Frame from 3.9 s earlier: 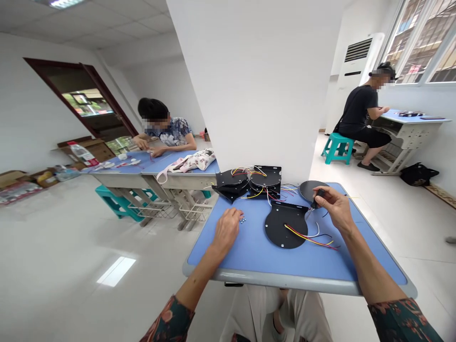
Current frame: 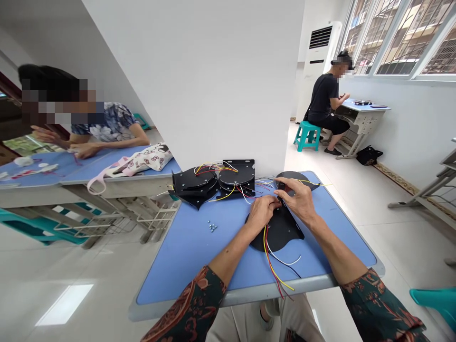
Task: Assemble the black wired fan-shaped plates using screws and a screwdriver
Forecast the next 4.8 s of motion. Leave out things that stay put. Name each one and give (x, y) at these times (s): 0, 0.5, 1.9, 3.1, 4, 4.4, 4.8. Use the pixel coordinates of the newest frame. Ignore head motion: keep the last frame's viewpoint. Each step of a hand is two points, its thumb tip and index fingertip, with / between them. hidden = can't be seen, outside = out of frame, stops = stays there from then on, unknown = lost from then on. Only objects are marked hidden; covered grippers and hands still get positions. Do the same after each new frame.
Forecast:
black-handled screwdriver: (281, 192) (280, 191) (279, 192) (278, 193) (283, 189) (290, 186) (287, 187)
left hand: (278, 203)/(281, 206) (278, 204)/(279, 206) (279, 203)/(279, 205) (278, 204)/(280, 205) (278, 207)/(280, 208) (273, 204)/(272, 206) (211, 218)/(213, 220)
right hand: (275, 188)/(275, 181) (278, 189)/(275, 189) (278, 189)/(273, 185) (276, 190)/(271, 183) (284, 187)/(277, 179) (297, 177)/(296, 168) (289, 181)/(288, 173)

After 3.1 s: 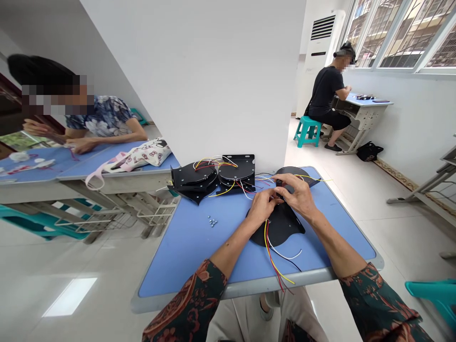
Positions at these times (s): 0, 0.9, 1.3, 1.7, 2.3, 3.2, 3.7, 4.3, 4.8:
black fan-shaped plate with colored wires: (276, 222) (276, 222) (276, 222) (276, 222) (274, 222) (267, 231) stops
black-handled screwdriver: (279, 188) (283, 184) (291, 181) (287, 182) (285, 183) (281, 211) (280, 189) stops
left hand: (278, 199)/(280, 200) (278, 202)/(280, 203) (273, 199)/(272, 201) (211, 213)/(213, 215) (266, 242)/(265, 227) (237, 233)/(250, 223) (242, 221)/(254, 214) (238, 220)/(252, 214) (263, 196)/(272, 192)
right hand: (276, 185)/(271, 178) (284, 183)/(277, 174) (298, 172)/(297, 163) (290, 176)/(289, 168) (288, 177)/(288, 172) (279, 201)/(277, 199) (283, 182)/(281, 177) (283, 183)/(279, 179) (278, 185)/(274, 181)

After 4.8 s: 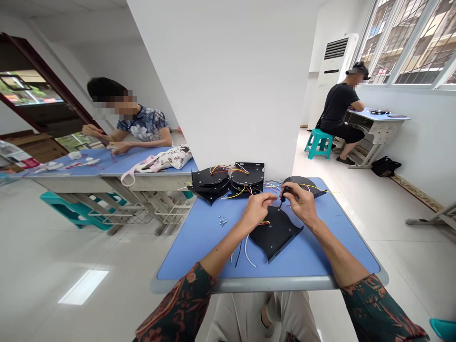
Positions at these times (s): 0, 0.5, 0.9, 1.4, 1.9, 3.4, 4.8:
left hand: (269, 201)/(279, 199) (276, 208)/(283, 206) stops
right hand: (284, 192)/(281, 188) (282, 191)/(282, 188) (279, 189)/(281, 187) (279, 190)/(279, 190) (278, 191)/(278, 190) (278, 192)/(275, 185) (277, 192)/(271, 186)

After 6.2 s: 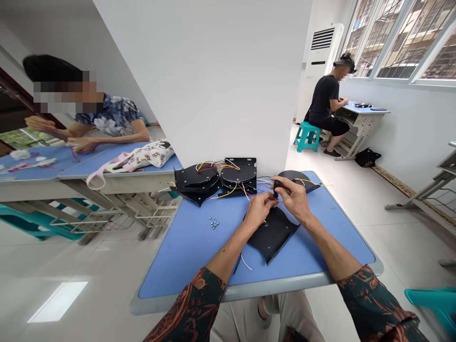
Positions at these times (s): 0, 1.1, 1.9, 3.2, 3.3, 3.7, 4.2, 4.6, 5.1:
black fan-shaped plate with colored wires: (271, 232) (271, 232) (271, 232) (270, 226) stops
black-handled screwdriver: (276, 190) (291, 184) (281, 190) (298, 198) (300, 196) (296, 198) stops
left hand: (275, 202)/(277, 203) (265, 197)/(266, 199) (208, 219)/(213, 218) (248, 222)/(250, 223) (244, 217)/(250, 218) (271, 209)/(285, 205) (282, 216)/(289, 213) stops
right hand: (276, 187)/(270, 180) (291, 182)/(292, 172) (283, 186)/(282, 178) (303, 193)/(305, 185) (302, 192)/(305, 184) (297, 190)/(297, 183) (294, 194)/(294, 188) stops

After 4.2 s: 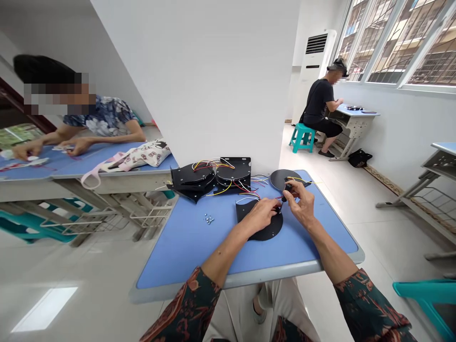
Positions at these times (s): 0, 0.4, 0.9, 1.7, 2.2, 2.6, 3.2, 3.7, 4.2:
right hand: (284, 190)/(285, 185) (284, 191)/(285, 185) (282, 192)/(282, 187) (279, 191)/(279, 189) (281, 191)/(274, 189) (280, 190)/(279, 187) (281, 190)/(281, 188) (277, 192)/(278, 188) (280, 191)/(278, 184)

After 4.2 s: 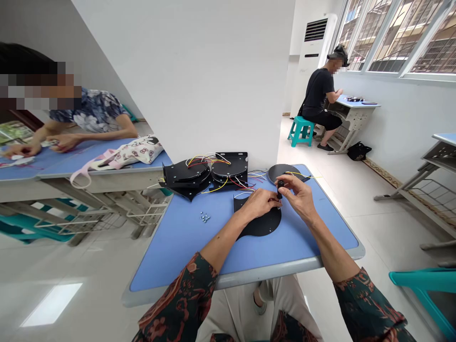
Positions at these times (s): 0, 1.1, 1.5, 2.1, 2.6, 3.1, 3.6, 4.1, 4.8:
black-handled screwdriver: (281, 190) (281, 190) (283, 190) (282, 190) (291, 185) (286, 188) (285, 188) stops
right hand: (278, 187)/(276, 180) (282, 186)/(276, 180) (280, 187)/(276, 180) (278, 188)/(276, 181) (293, 180)/(292, 172) (285, 185)/(282, 177) (283, 185)/(280, 179) (280, 186)/(277, 180) (280, 187)/(277, 179)

